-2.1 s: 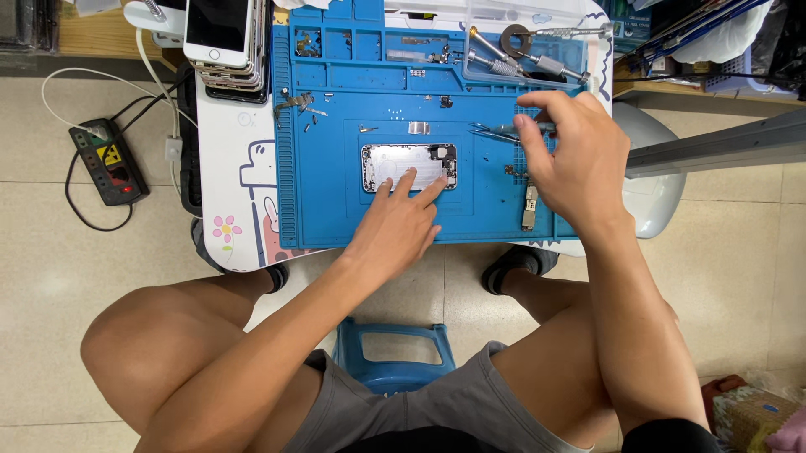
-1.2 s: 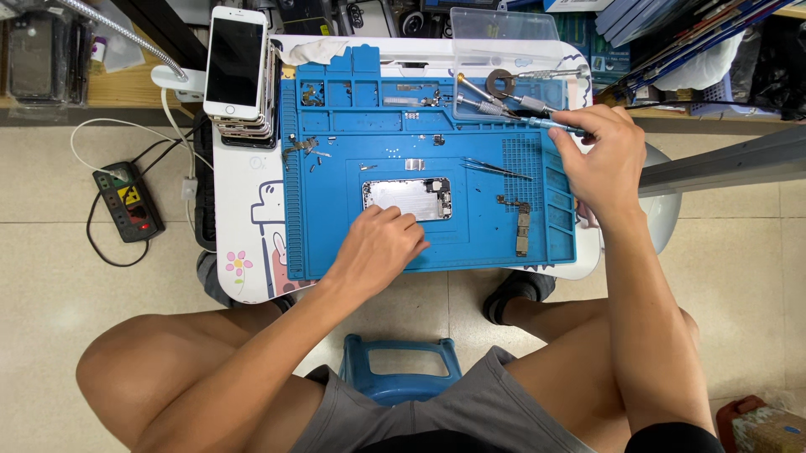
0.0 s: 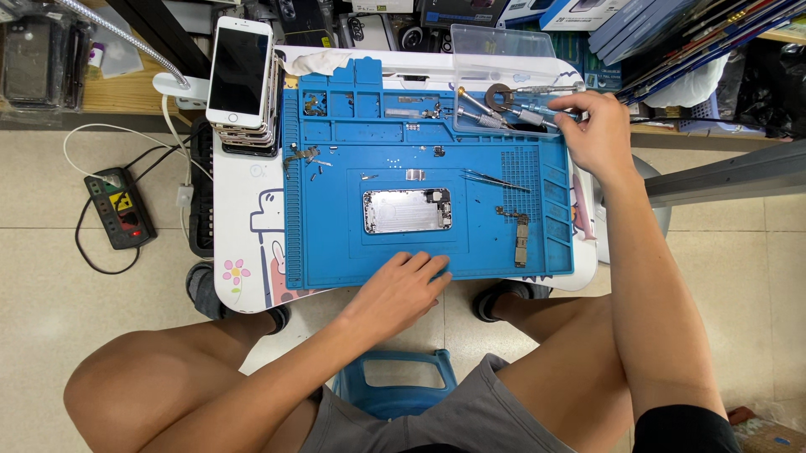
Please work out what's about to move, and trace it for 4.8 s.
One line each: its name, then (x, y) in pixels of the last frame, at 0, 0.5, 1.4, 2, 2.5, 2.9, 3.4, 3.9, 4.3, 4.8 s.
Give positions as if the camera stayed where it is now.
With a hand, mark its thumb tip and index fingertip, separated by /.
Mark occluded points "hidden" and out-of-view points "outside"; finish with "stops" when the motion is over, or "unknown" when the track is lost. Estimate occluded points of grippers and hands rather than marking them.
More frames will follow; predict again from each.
silver phone back housing: (407, 210) (407, 210) (409, 208) (330, 165) (327, 161) (332, 161) (334, 162) (326, 167) (333, 170) (346, 169)
white toothbrush: (583, 201) (583, 201) (513, 224) (440, 238) (419, 280) (413, 249) (381, 255) (388, 268) (412, 260) (410, 294)
left hand: (433, 297)/(448, 272) (383, 234)/(385, 189) (385, 202)/(395, 196) (287, 154)/(307, 141) (283, 150)/(303, 136) (288, 150)/(307, 136) (288, 154)/(307, 137) (279, 156)/(300, 139) (289, 158)/(305, 139) (304, 158)/(318, 140)
right hand: (559, 113)/(549, 105) (580, 164)/(587, 163) (525, 240)/(519, 218) (449, 250)/(443, 236) (430, 282)/(419, 265) (422, 261)/(414, 244) (397, 269)/(382, 256) (401, 276)/(388, 259) (423, 274)/(412, 257) (423, 300)/(409, 285)

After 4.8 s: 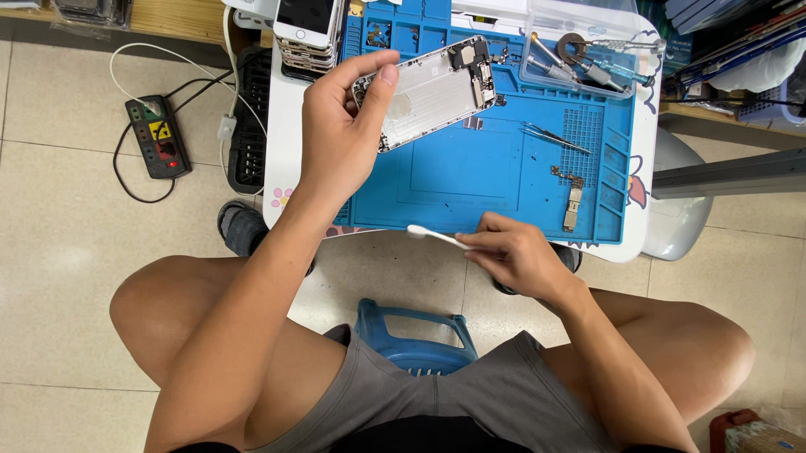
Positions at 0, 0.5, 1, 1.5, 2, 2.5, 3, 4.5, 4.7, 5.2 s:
white toothbrush: (458, 243) (461, 218) (444, 256) (456, 230) (479, 248) (502, 223) (489, 253) (450, 228) (449, 214) (419, 242)
left hand: (391, 71)/(402, 58) (398, 72)/(406, 59) (400, 73)/(407, 57) (399, 74)/(406, 58) (400, 75)/(407, 59) (408, 74)/(414, 58) (407, 75)/(414, 58) (394, 77)/(402, 60) stops
right hand: (469, 252)/(457, 235) (467, 234)/(458, 216) (454, 258)/(441, 240) (463, 245)/(452, 228) (489, 254)/(477, 240) (510, 240)/(502, 222) (499, 262)/(488, 248) (461, 245)/(450, 227) (455, 229)/(450, 210) (431, 251)/(417, 235)

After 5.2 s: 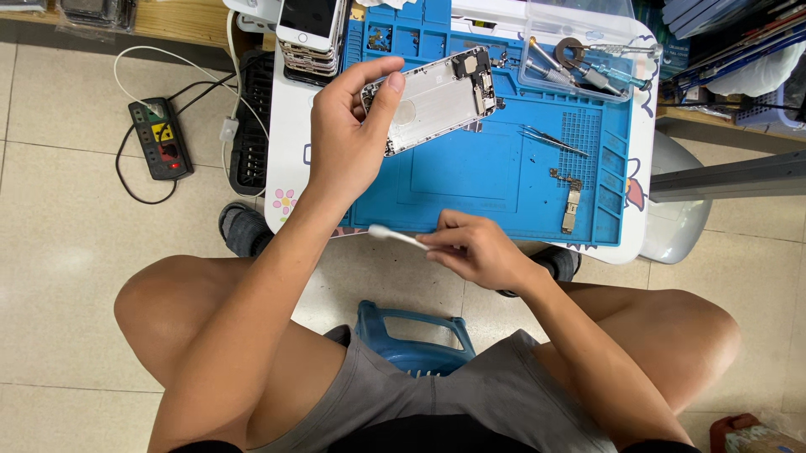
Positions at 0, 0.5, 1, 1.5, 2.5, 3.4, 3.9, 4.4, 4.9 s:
silver phone back housing: (429, 101) (422, 102) (409, 95) (401, 81) (397, 64) (411, 73) (431, 81) (440, 90) (443, 89)
white toothbrush: (419, 244) (383, 215) (392, 211) (385, 200) (385, 179) (475, 200) (464, 244) (476, 237) (532, 238)
left hand: (397, 79)/(405, 63) (389, 77)/(397, 64) (374, 74)/(384, 57) (363, 62)/(374, 46) (352, 40)/(365, 24) (370, 51)/(381, 34) (396, 57)/(404, 41) (408, 63)/(415, 48) (411, 65)/(417, 50)
right hand: (431, 253)/(417, 237) (400, 224)/(387, 212) (403, 222)/(390, 215) (395, 213)/(380, 204) (398, 188)/(386, 180) (484, 217)/(475, 203) (480, 246)/(467, 231) (488, 246)/(479, 230) (528, 258)/(528, 238)

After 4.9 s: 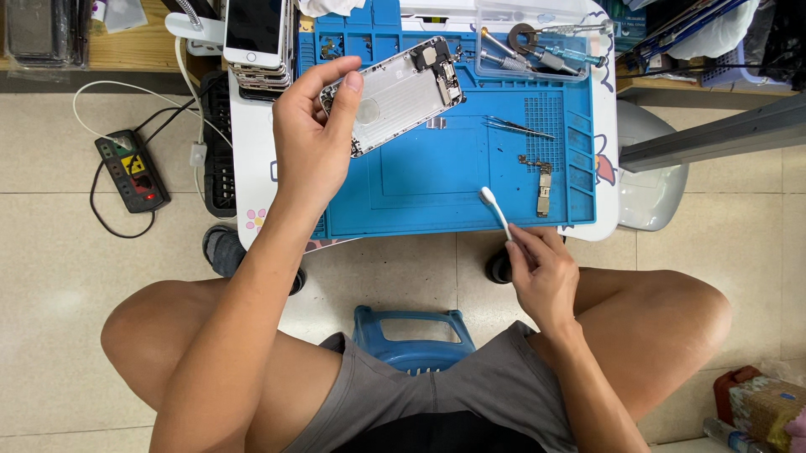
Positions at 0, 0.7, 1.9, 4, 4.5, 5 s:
silver phone back housing: (392, 96) (408, 128) (423, 172) (426, 157) (426, 157) (422, 171)
white toothbrush: (506, 228) (493, 234) (611, 152) (607, 137) stops
curved metal tweezers: (521, 128) (521, 128) (521, 128) (518, 126) (525, 118) (520, 76)
left hand: (354, 77)/(361, 60) (379, 106)/(382, 93) (399, 156)/(402, 149) (465, 399)/(453, 394) (477, 202)/(460, 208) (433, 189)/(423, 191)
right hand: (505, 248)/(503, 228) (497, 253)/(492, 237) (617, 125)/(613, 114) (528, 130)/(528, 125) (528, 124)/(531, 119) (515, 79)/(519, 75)

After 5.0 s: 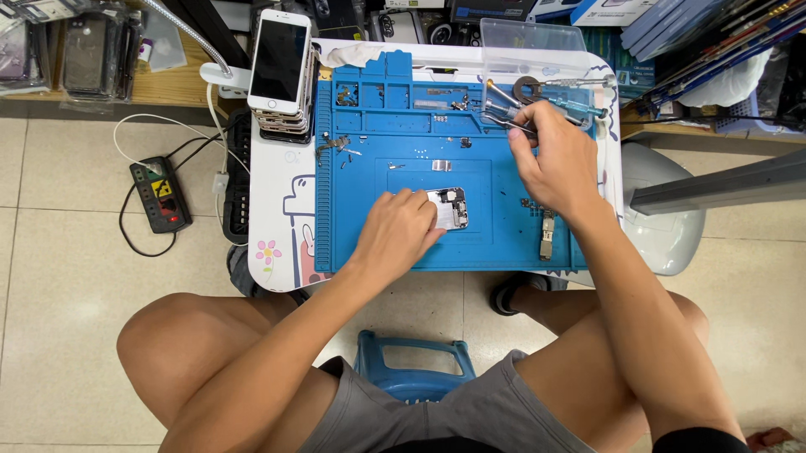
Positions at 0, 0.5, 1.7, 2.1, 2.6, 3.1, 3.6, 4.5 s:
curved metal tweezers: (520, 127) (486, 117) (475, 130) (475, 130) (485, 136) (484, 210) (481, 218) (475, 222)
left hand: (436, 228)/(425, 230) (438, 222)/(429, 230) (426, 237)/(433, 195) (417, 229)/(432, 194) (415, 221)/(426, 202) (419, 223)/(419, 221) (418, 223)/(422, 218) (422, 224)/(430, 216)
right hand: (516, 129)/(520, 126) (484, 116)/(482, 108) (472, 124)/(468, 123) (471, 124)/(468, 124) (483, 131)/(477, 129) (482, 205)/(476, 205) (477, 213)/(474, 213) (474, 217)/(473, 219)

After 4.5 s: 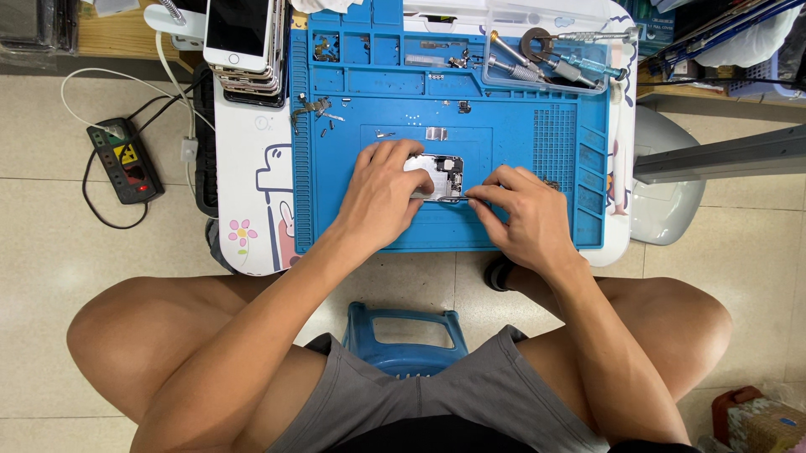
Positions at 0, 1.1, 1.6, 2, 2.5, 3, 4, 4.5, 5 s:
silver phone back housing: (419, 177) (433, 189) (433, 181) (424, 169) stops
curved metal tweezers: (472, 198) (514, 179) (520, 167) (474, 202) (459, 205) (457, 205) (499, 205) (577, 116) (532, 76)
left hand: (414, 201)/(424, 193) (417, 186)/(436, 174) (420, 173)/(435, 172) (409, 165)/(418, 165) (406, 172)/(421, 169) (405, 175)/(423, 166) (415, 177)/(423, 164) (425, 191)/(424, 166) (428, 187)/(424, 169)
right hand: (473, 196)/(472, 198) (507, 177)/(504, 174) (518, 164)/(505, 154) (466, 196)/(466, 198) (455, 201)/(459, 203) (454, 202)/(458, 202) (496, 191)/(489, 187) (533, 125)/(545, 114) (504, 75)/(507, 69)

